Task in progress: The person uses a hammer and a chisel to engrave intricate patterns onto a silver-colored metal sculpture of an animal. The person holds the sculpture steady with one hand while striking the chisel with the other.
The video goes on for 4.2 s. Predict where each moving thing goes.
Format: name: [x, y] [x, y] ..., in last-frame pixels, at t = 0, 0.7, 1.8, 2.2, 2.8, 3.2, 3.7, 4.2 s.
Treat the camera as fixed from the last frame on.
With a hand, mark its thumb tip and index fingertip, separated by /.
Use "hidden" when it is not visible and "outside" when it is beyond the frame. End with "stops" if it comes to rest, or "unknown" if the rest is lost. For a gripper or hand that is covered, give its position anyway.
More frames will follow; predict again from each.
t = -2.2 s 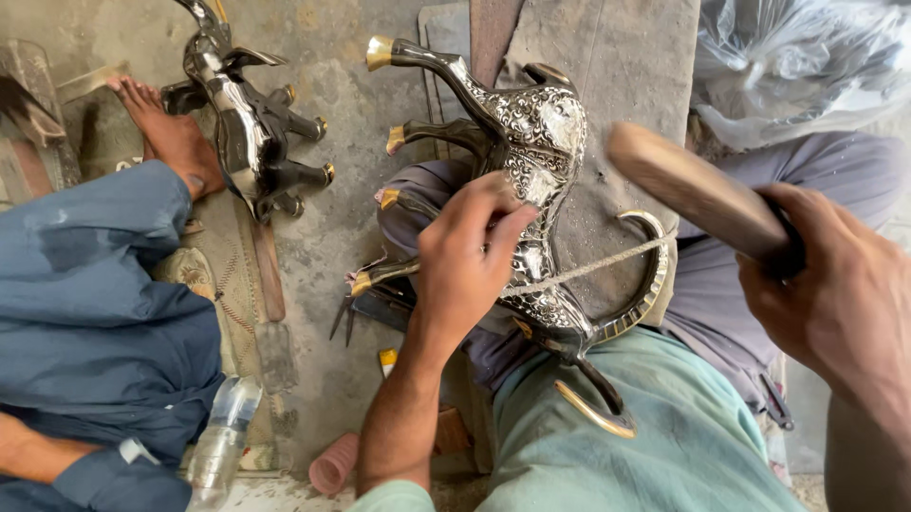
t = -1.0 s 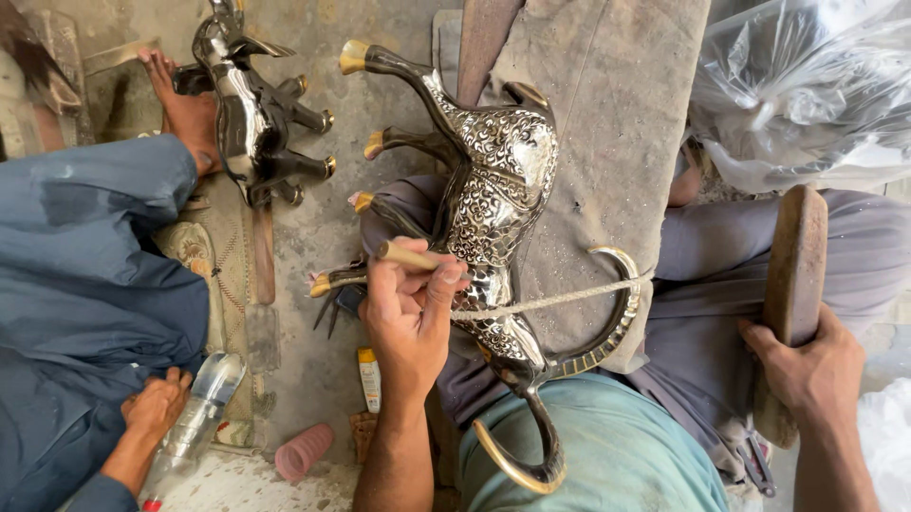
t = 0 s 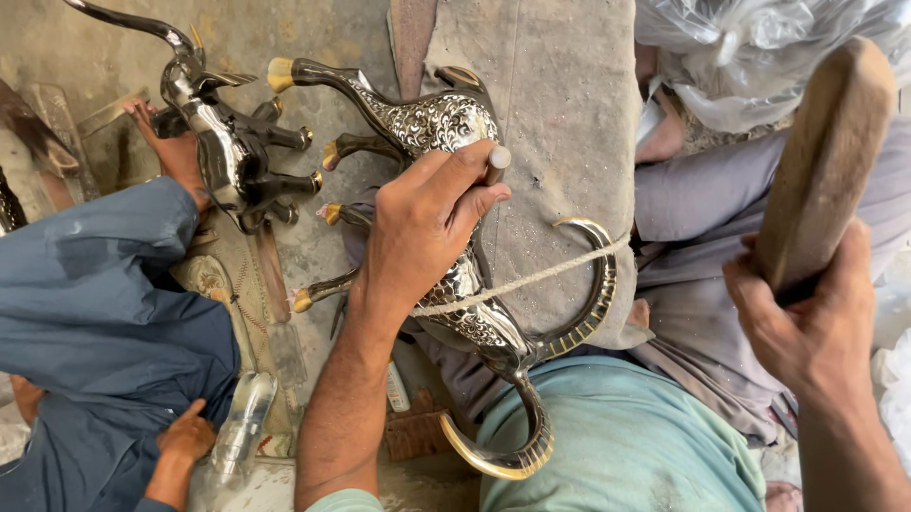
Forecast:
wooden bar mallet: [817, 185] [703, 169] [689, 177] [692, 200] [689, 156] [753, 135] [677, 123] [737, 134]
slim engraving chisel: [492, 174] [513, 173] [512, 159] [529, 152] [496, 182] [499, 172] [501, 164] [506, 155]
left hand: [509, 190]/[495, 140] [514, 194]/[513, 150] [523, 184]/[516, 130] [519, 188]/[525, 138] [508, 197]/[499, 154] [510, 193]/[496, 150] [511, 190]/[502, 140] [511, 186]/[503, 133]
right hand: [731, 266]/[787, 222] [715, 221]/[759, 133] [746, 230]/[753, 154] [701, 243]/[724, 167] [747, 205]/[760, 137] [718, 185]/[765, 105] [726, 185]/[735, 95] [723, 190]/[747, 117]

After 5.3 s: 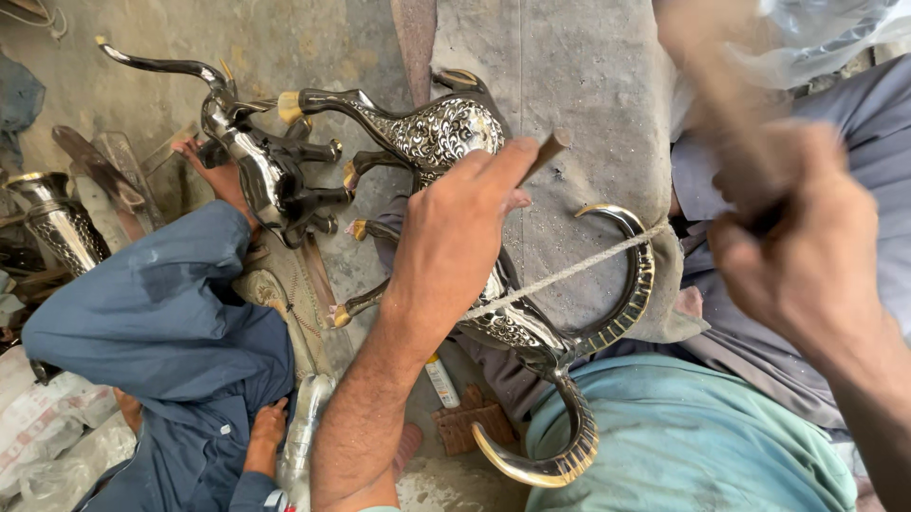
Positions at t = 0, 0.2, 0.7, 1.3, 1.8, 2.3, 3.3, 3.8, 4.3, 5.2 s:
wooden bar mallet: [737, 135] [723, 181] [718, 164] [762, 156] [699, 184] [742, 190] [811, 204] [736, 241] [802, 191] [778, 163]
slim engraving chisel: [535, 164] [494, 167] [528, 178] [537, 170] [541, 172] [546, 172] [557, 181] [491, 169] [525, 171] [525, 175]
left hand: [522, 194]/[531, 144] [510, 191]/[495, 136] [515, 208]/[527, 156] [528, 202]/[533, 148] [526, 204]/[535, 154] [528, 200]/[544, 147] [521, 198]/[562, 156] [502, 188]/[493, 141] [525, 207]/[520, 158] [522, 205]/[522, 159]
right hand: [734, 203]/[739, 141] [758, 233]/[766, 172] [751, 244]/[772, 151] [725, 228]/[788, 134] [739, 266]/[779, 164] [746, 281]/[762, 173] [742, 295]/[751, 212] [741, 306]/[759, 222] [744, 238]/[768, 184] [751, 236]/[763, 156]

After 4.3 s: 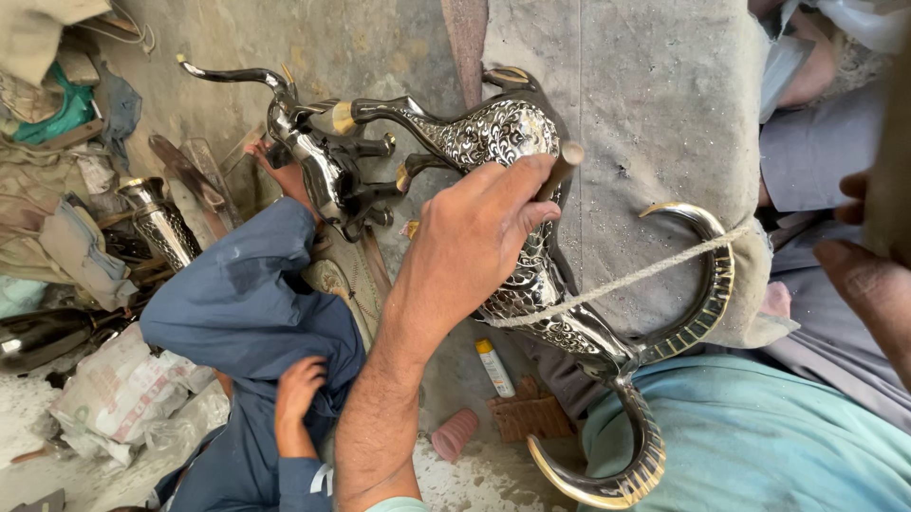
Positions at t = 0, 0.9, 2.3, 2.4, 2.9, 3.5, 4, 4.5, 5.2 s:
wooden bar mallet: [891, 178] [858, 152] [746, 210] [886, 198] outside outside outside outside [653, 33]
slim engraving chisel: [555, 178] [556, 181] [574, 193] [577, 189] [437, 209] [420, 286] [472, 163] [486, 146] [487, 138]
left hand: [556, 215]/[549, 164] [554, 212]/[551, 165] [531, 212]/[572, 176] [533, 212]/[570, 177] [461, 222]/[444, 199] [443, 283]/[420, 266] [499, 186]/[460, 138] [510, 172]/[474, 130] [509, 170]/[474, 124]
right hand: [816, 233]/[847, 170] [823, 235]/[839, 144] [789, 275]/[815, 193] [777, 285]/[816, 206] [856, 281]/[897, 202] outside outside [756, 94]/outside [790, 62]/outside

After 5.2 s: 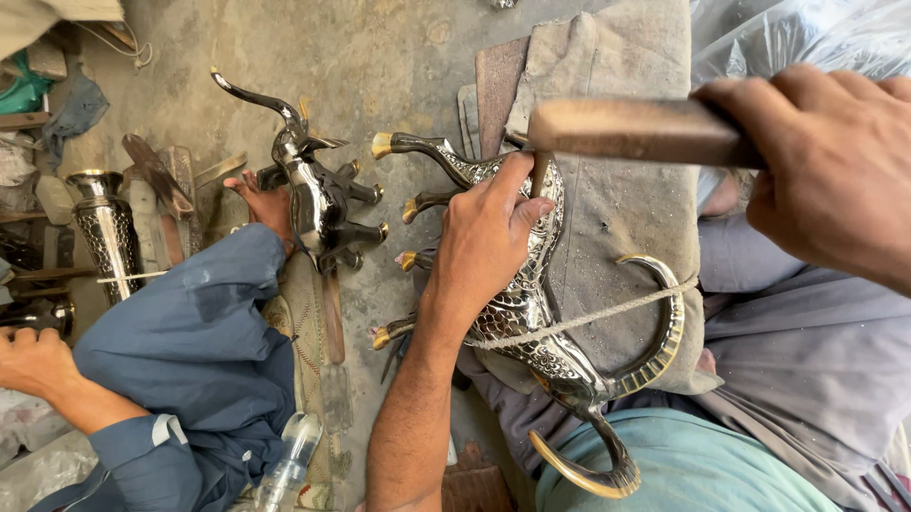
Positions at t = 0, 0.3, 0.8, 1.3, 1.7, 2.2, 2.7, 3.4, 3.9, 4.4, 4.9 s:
wooden bar mallet: [669, 132] [709, 88] [678, 146] [717, 203] [770, 225] [730, 220] [775, 206] [735, 258] [740, 250] [754, 263] [746, 281]
slim engraving chisel: [539, 174] [540, 172] [547, 175] [561, 180] [583, 198] [590, 202] [594, 204] [599, 208] [600, 213] [611, 214] [616, 227]
left hand: [551, 202]/[532, 160] [553, 199]/[534, 155] [557, 201]/[540, 155] [573, 212]/[560, 167] [587, 224]/[587, 174] [579, 224]/[593, 180] [585, 226]/[600, 182] [583, 227]/[603, 188] [572, 223]/[607, 190] [586, 226]/[616, 198] [590, 229]/[620, 212]
right hand: [755, 171]/[732, 90] [753, 181]/[730, 91] [771, 172]/[736, 106] [793, 253]/[772, 180] [774, 294]/[799, 219] [764, 281]/[788, 198] [741, 288]/[786, 215] [734, 298]/[785, 212] [738, 309]/[777, 225] [716, 329]/[786, 257] [699, 350]/[765, 288]

